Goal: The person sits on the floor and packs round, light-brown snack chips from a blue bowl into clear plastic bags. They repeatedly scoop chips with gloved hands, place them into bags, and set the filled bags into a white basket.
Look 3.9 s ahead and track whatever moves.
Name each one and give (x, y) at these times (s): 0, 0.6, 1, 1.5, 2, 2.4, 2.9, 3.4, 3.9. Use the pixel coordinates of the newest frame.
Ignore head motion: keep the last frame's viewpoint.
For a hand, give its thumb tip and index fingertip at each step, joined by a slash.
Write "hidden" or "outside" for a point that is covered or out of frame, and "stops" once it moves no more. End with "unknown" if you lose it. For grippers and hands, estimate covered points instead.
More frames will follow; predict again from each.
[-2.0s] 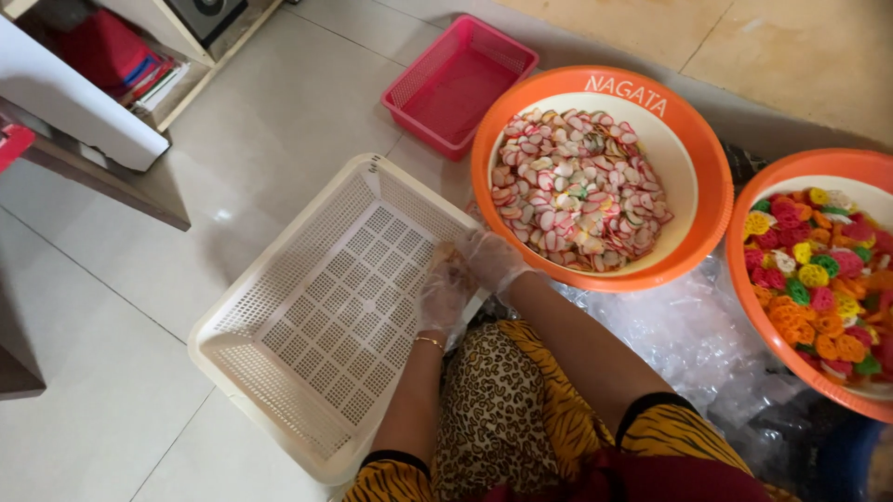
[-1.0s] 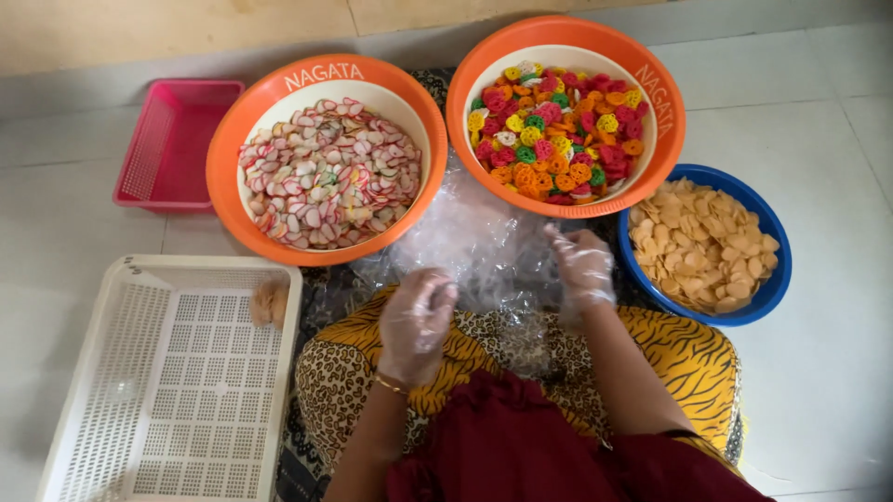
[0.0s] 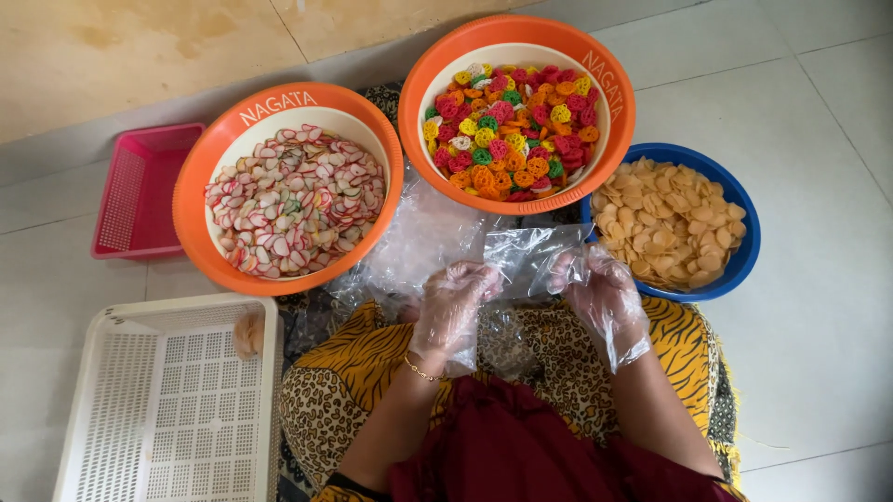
clear plastic bag: (530, 261) (502, 255) (524, 254) (537, 254) (583, 229) (603, 235) (620, 207) (639, 204) (636, 222)
left hand: (501, 266)/(501, 274) (502, 276)/(501, 280) (543, 269)/(534, 276) (518, 254)/(518, 253) (575, 241)/(580, 238) (597, 235)/(598, 241) (614, 204)/(614, 205) (625, 205)/(630, 206) (623, 217)/(624, 211)
right hand: (584, 254)/(584, 256) (491, 276)/(511, 254) (529, 269)/(539, 266) (551, 263)/(552, 266) (579, 246)/(590, 233) (608, 277)/(634, 252) (618, 266)/(626, 258) (646, 255)/(665, 245) (704, 225)/(711, 216)

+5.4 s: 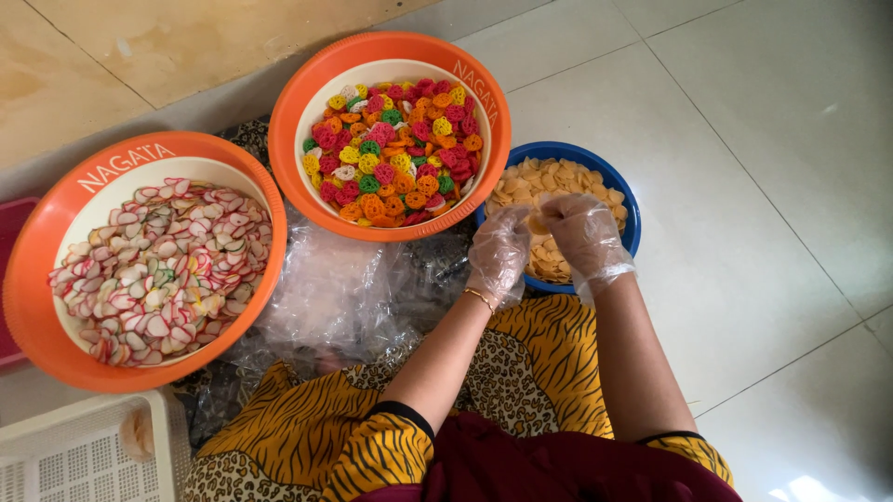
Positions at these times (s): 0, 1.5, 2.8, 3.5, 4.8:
right hand: (543, 229)/(535, 219) (569, 252)/(595, 234) (536, 216)/(548, 204) (532, 226)/(534, 214) (556, 251)/(561, 236)

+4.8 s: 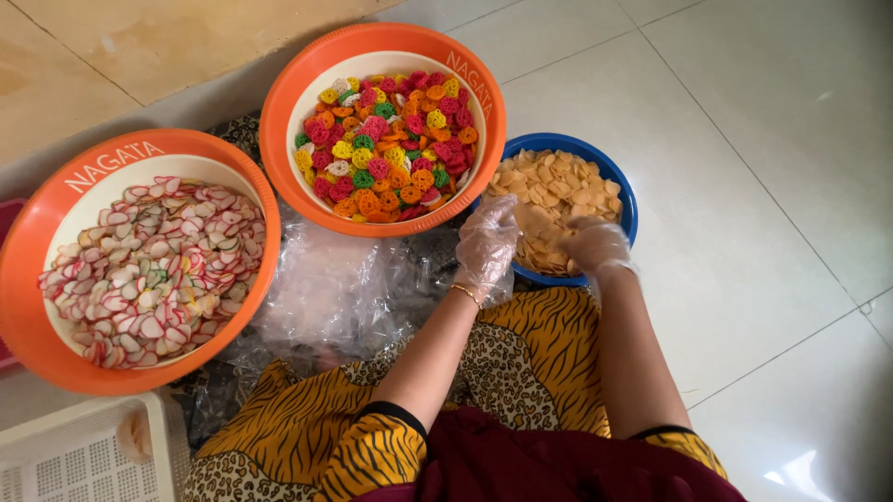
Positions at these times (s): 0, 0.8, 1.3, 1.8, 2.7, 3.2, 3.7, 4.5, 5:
clear plastic bag: (527, 223) (531, 221) (535, 223) (534, 222) (529, 220) (523, 222) (499, 242) (485, 254) (482, 257)
left hand: (509, 214)/(515, 201) (514, 211)/(520, 205) (523, 223)/(527, 201) (523, 224)/(528, 201) (523, 224)/(527, 203) (478, 221)/(471, 221) (470, 231)/(489, 225) (438, 241)/(468, 238) (435, 246)/(468, 239)
right hand: (551, 246)/(556, 230) (566, 250)/(565, 253) (540, 222)/(541, 215) (547, 221)/(543, 212) (522, 214)/(527, 204) (529, 218)/(532, 208) (547, 222)/(546, 195) (528, 262)/(537, 241) (530, 265)/(541, 257)

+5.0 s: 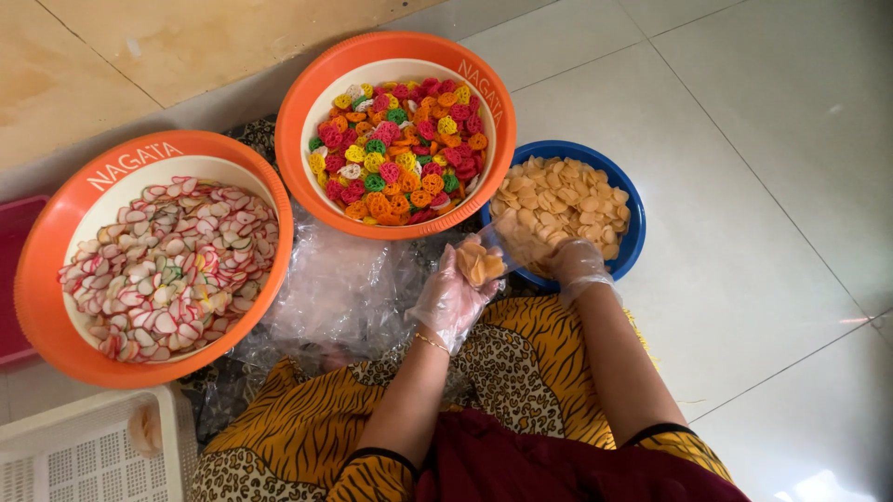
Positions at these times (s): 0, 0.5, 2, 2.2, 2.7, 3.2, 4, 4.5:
left hand: (447, 245)/(479, 238) (451, 242)/(484, 241) (467, 246)/(478, 251) (465, 246)/(477, 250) (466, 224)/(477, 241) (480, 234)/(481, 241) (464, 235)/(477, 243) (471, 231)/(481, 240)
right hand: (540, 266)/(551, 259) (548, 262)/(555, 264) (559, 237)/(565, 224) (536, 252)/(547, 239) (521, 270)/(525, 263) (584, 222)/(568, 221) (573, 295)/(553, 265) (562, 231)/(569, 223)

